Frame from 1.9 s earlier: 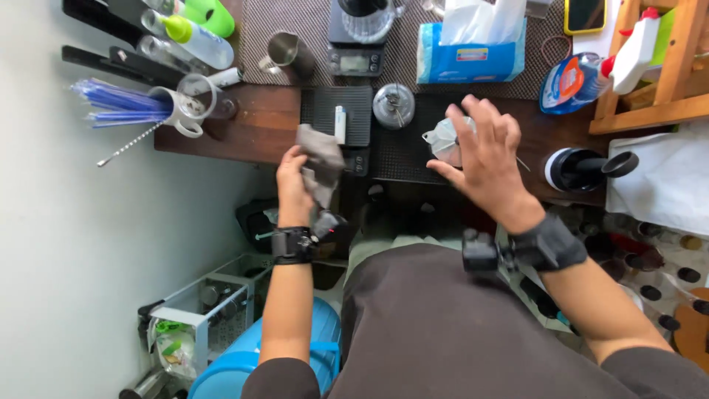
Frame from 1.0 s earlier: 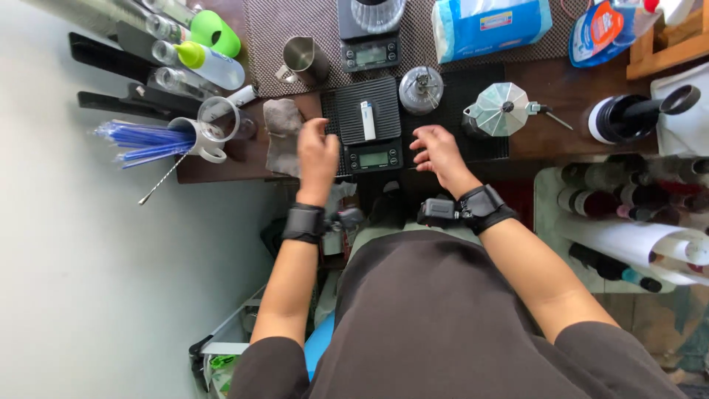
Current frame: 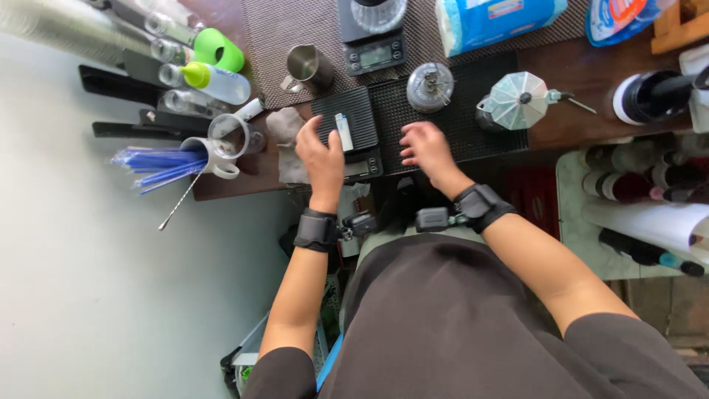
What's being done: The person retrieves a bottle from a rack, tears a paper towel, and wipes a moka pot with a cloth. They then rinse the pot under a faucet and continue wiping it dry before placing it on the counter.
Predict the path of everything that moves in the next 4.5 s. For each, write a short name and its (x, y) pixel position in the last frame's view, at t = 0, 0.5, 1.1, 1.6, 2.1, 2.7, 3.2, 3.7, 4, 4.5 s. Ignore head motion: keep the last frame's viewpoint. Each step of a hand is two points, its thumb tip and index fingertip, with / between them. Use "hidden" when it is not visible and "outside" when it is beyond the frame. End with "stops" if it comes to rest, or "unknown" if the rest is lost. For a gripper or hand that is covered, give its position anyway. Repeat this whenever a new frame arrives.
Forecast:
left hand: (333, 131)/(317, 116) (411, 115)/(414, 72) (416, 107)/(417, 68) (412, 109)/(419, 69) (414, 114)/(420, 70) (355, 122)/(333, 114) (344, 126)/(330, 117) stops
right hand: (411, 132)/(405, 130) (451, 99)/(427, 109) (440, 96)/(439, 108) (437, 101)/(432, 116) (433, 104)/(423, 114) (444, 98)/(430, 111) (440, 101)/(437, 111) (434, 101)/(425, 111) (434, 101)/(426, 111) (429, 103)/(429, 111)

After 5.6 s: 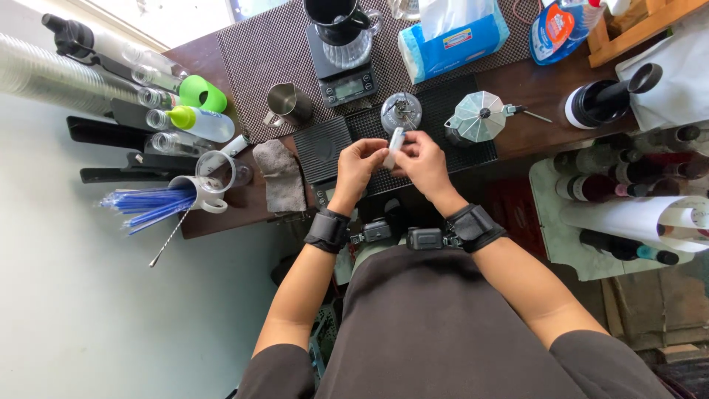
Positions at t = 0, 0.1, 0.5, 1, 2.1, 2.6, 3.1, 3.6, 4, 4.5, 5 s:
white lighter: (394, 146) (395, 143) (391, 139) (390, 134) (327, 161) (323, 157) stops
left hand: (385, 149)/(386, 144) (384, 153)/(386, 151) (379, 148)/(383, 145) (380, 145)/(382, 143) (327, 173)/(325, 169) (317, 160)/(311, 162) (330, 160)/(327, 163) (355, 163)/(352, 163) (369, 164)/(367, 162) (378, 150)/(376, 119) (381, 153)/(380, 123)
right hand: (395, 152)/(398, 138) (395, 148)/(405, 128) (389, 143)/(399, 120) (388, 139)/(397, 116) (412, 133)/(411, 139) (411, 127)/(405, 137) (411, 125)/(404, 137) (412, 124)/(404, 137) (406, 129)/(409, 134) (399, 140)/(425, 104) (398, 141)/(419, 110)

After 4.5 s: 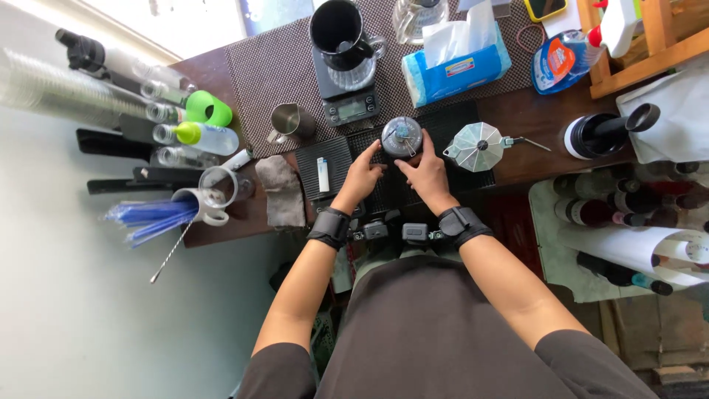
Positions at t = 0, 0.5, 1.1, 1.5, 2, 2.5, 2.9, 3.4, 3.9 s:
small gas canister burner: (401, 137) (401, 141) (403, 150) stops
silver moka pot: (477, 146) (477, 146) (477, 146) (477, 146) (482, 146) (445, 106) (410, 128) stops
left hand: (378, 170)/(377, 139) (380, 173)/(381, 143) (380, 180)/(381, 151) (407, 206)/(412, 206) (466, 187)/(456, 164) (494, 188)/(482, 151) (484, 189)/(480, 156) (477, 190)/(482, 164) (476, 195)/(483, 170)
right hand: (398, 163)/(425, 129) (397, 164)/(419, 135) (401, 177)/(424, 146) (497, 188)/(496, 185) (532, 150)/(526, 141) (501, 120)/(498, 113) (458, 135)/(456, 125) (455, 144)/(451, 133) (450, 148)/(450, 131)

